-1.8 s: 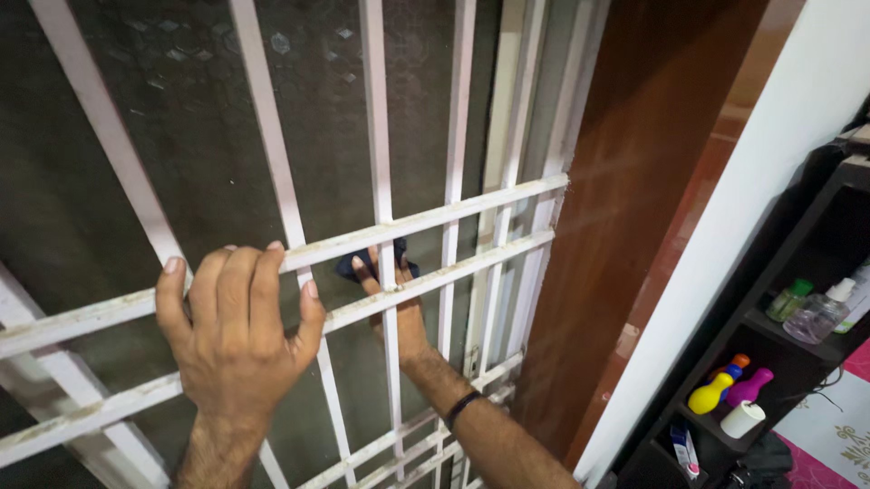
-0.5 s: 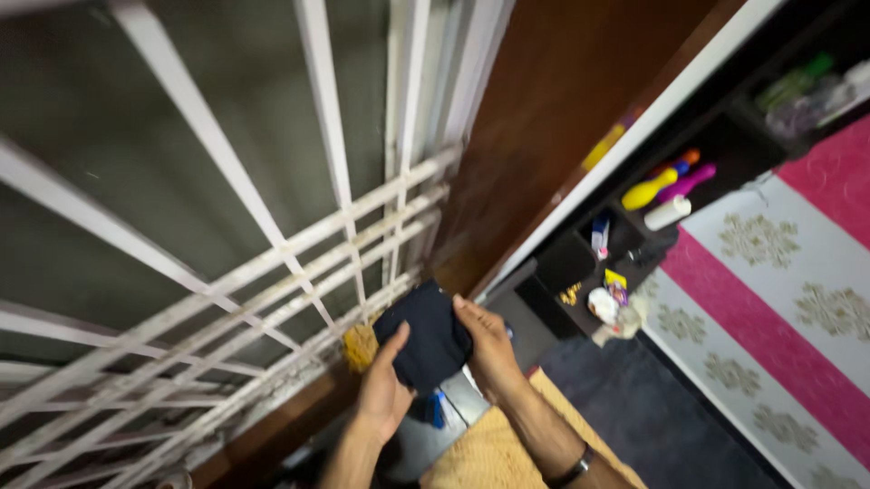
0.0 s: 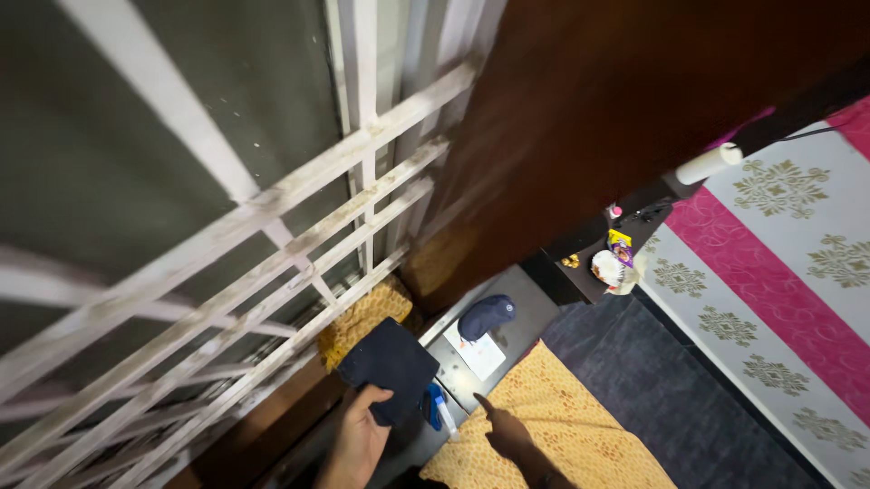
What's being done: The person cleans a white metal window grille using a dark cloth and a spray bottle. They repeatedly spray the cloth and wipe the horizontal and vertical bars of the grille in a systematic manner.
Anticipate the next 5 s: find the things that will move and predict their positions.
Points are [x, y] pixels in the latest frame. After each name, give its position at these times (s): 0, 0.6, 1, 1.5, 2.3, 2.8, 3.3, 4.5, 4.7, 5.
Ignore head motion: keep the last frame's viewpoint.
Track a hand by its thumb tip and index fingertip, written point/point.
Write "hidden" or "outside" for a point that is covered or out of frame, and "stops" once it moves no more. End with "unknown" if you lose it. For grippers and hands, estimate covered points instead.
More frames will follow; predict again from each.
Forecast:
dark navy folded cloth: [389, 367] [401, 359] [398, 371] [418, 359] [400, 398] [418, 418] [396, 406] [408, 421] [420, 423] [434, 437]
blue spray bottle with white trigger head: [438, 407] [450, 402] [519, 482] outside outside outside outside outside outside outside
left hand: [384, 386]/[387, 355] [361, 345]/[394, 335] [350, 361]/[388, 339] [329, 338]/[404, 299] [271, 389]/[388, 328] [257, 408]/[414, 342] [212, 418]/[386, 335] [230, 427]/[408, 358] [250, 423]/[413, 357] [274, 425]/[433, 363]
right hand: [483, 437]/[476, 391] [436, 413]/[441, 389] [487, 450]/[482, 429] [526, 455]/[539, 457] outside outside outside outside outside outside

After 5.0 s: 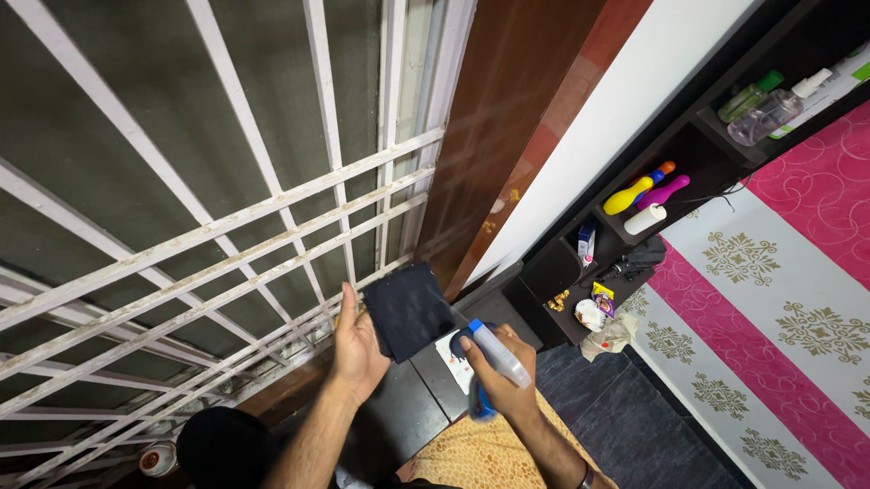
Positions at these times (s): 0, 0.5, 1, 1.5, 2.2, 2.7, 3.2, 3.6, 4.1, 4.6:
dark navy folded cloth: [408, 310] [410, 313] [402, 305] [396, 300] [403, 307] [414, 321] [399, 312] [379, 323] [383, 328] [385, 330]
blue spray bottle with white trigger head: [492, 364] [475, 367] [468, 383] [488, 372] [491, 363] [490, 362] [471, 363] [448, 376] [427, 385] [420, 389]
left hand: [344, 285]/[411, 282] [348, 284]/[415, 285] [335, 283]/[403, 276] [325, 280]/[397, 272] [338, 286]/[405, 281] [352, 291]/[415, 292] [344, 290]/[399, 285] [331, 308]/[373, 300] [350, 317]/[375, 312] [352, 320]/[376, 314]
right hand: [464, 343]/[477, 357] [444, 353]/[458, 362] [435, 375]/[462, 387] [457, 357]/[467, 366] [462, 346]/[472, 355] [464, 338]/[473, 355] [447, 357]/[454, 343] [435, 375]/[444, 357] [421, 392]/[429, 377] [418, 401]/[423, 382]

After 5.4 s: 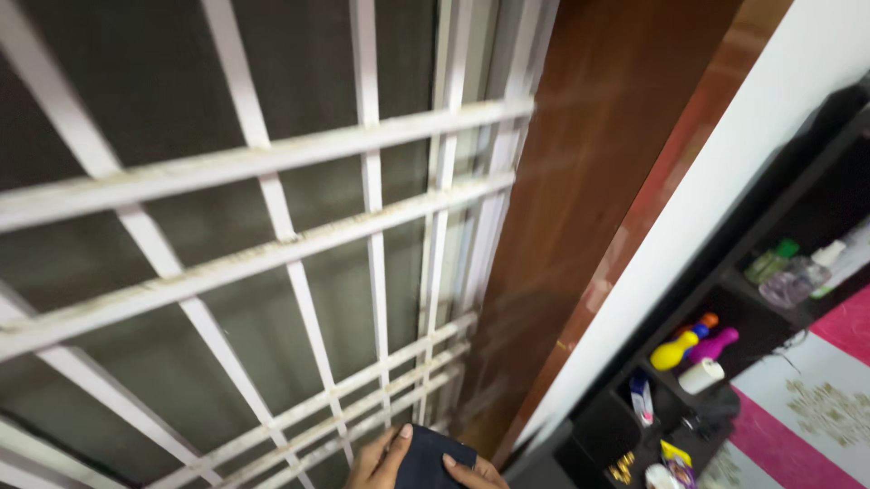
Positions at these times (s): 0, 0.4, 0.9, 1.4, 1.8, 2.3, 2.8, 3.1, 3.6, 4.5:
dark navy folded cloth: [432, 462] [458, 327] [392, 256] [484, 318] [458, 252] [465, 234] [439, 154] [452, 134] [463, 60] [435, 149]
left hand: [408, 437]/[407, 431] [280, 346]/[267, 314] [257, 285]/[244, 255] [248, 281]/[236, 262] [248, 282]/[235, 264] [248, 278]/[236, 262] [252, 275]/[243, 261] [252, 280]/[243, 265] [250, 291]/[241, 272] [248, 289]/[239, 270]
right hand: [452, 454]/[437, 443] [485, 342]/[476, 333] [413, 239]/[397, 223] [521, 324]/[503, 302] [472, 247]/[457, 241] [460, 242]/[450, 253] [441, 188]/[444, 155] [416, 176]/[454, 139] [421, 126]/[441, 108] [417, 187]/[427, 174]

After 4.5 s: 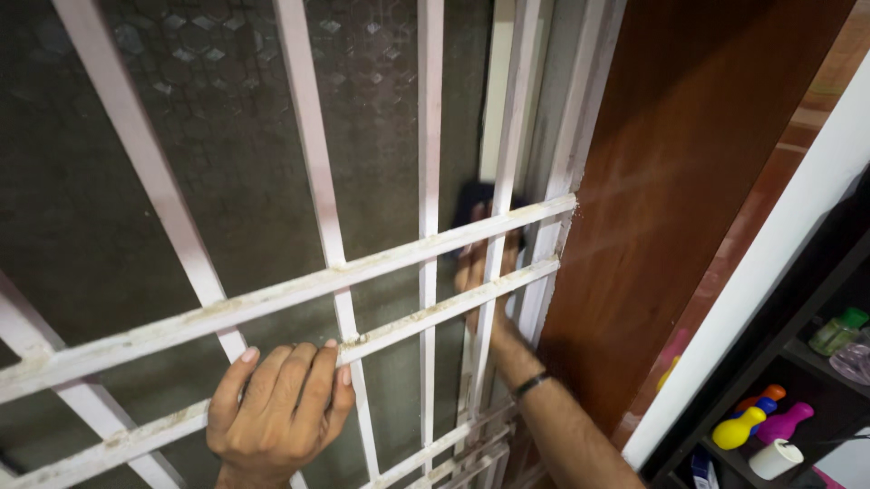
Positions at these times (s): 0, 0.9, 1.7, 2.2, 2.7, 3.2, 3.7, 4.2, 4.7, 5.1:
dark navy folded cloth: [483, 215] [453, 165] [471, 175] [514, 93] [503, 125] [501, 167] [510, 203] [505, 239] [511, 238] [505, 232]
left hand: [335, 360]/[327, 342] [340, 366]/[331, 347] [341, 364]/[330, 346] [343, 372]/[328, 352] [343, 377]/[324, 353] [338, 386]/[324, 362] outside outside outside outside
right hand: [467, 251]/[475, 237] [435, 192]/[454, 143] [446, 224]/[478, 177] [467, 115]/[517, 67] [468, 150]/[512, 110] [471, 227]/[498, 200] [466, 234]/[492, 200] [474, 264]/[505, 232] stops

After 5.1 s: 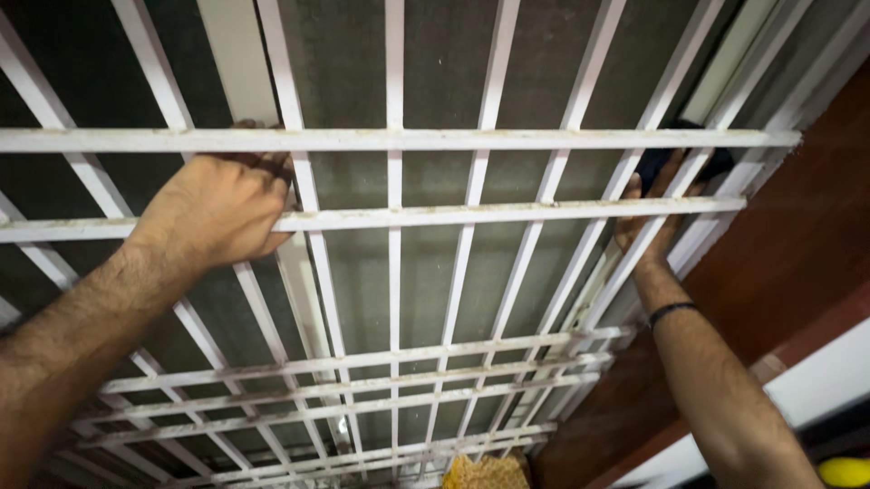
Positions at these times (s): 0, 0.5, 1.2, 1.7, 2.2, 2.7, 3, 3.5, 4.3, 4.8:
dark navy folded cloth: [676, 156] [668, 165] [681, 150] [659, 164] [706, 92] [729, 87] [681, 159] [597, 184] [598, 175] [619, 172]
left hand: [294, 231]/[241, 190] [312, 226]/[248, 204] [418, 305]/[427, 263] [469, 272]/[469, 238] [463, 267]/[466, 234] [464, 273]/[466, 240] [463, 275]/[466, 241] [467, 275]/[469, 242] [554, 255]/[555, 235] [565, 195]/[595, 192]
right hand: [629, 181]/[682, 152] [629, 189]/[673, 160] [631, 169]/[679, 136] [612, 170]/[666, 133] [637, 148]/[698, 108] [656, 143]/[690, 122] [653, 158]/[679, 145] [574, 202]/[588, 159] [607, 187]/[615, 160] [630, 208]/[631, 164]

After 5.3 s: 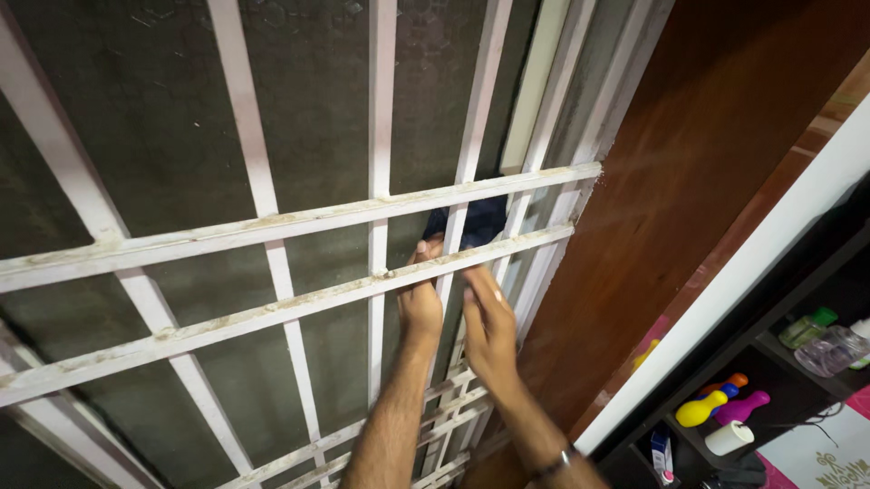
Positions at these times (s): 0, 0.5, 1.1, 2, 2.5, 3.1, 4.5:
dark navy folded cloth: [466, 224] [459, 177] [369, 251] [351, 231] [321, 224] [334, 224] [342, 199]
left hand: [419, 252]/[447, 243] [419, 361]/[412, 328] [323, 320]/[301, 284] [331, 372]/[294, 332] [277, 282]/[314, 281] [302, 275]/[318, 249] [218, 381]/[158, 366]
right hand: [470, 301]/[464, 277] [417, 222]/[437, 185] [367, 277]/[351, 255] [376, 259]/[343, 241] [372, 270]/[349, 235] [394, 268]/[397, 223] [278, 257]/[280, 224]

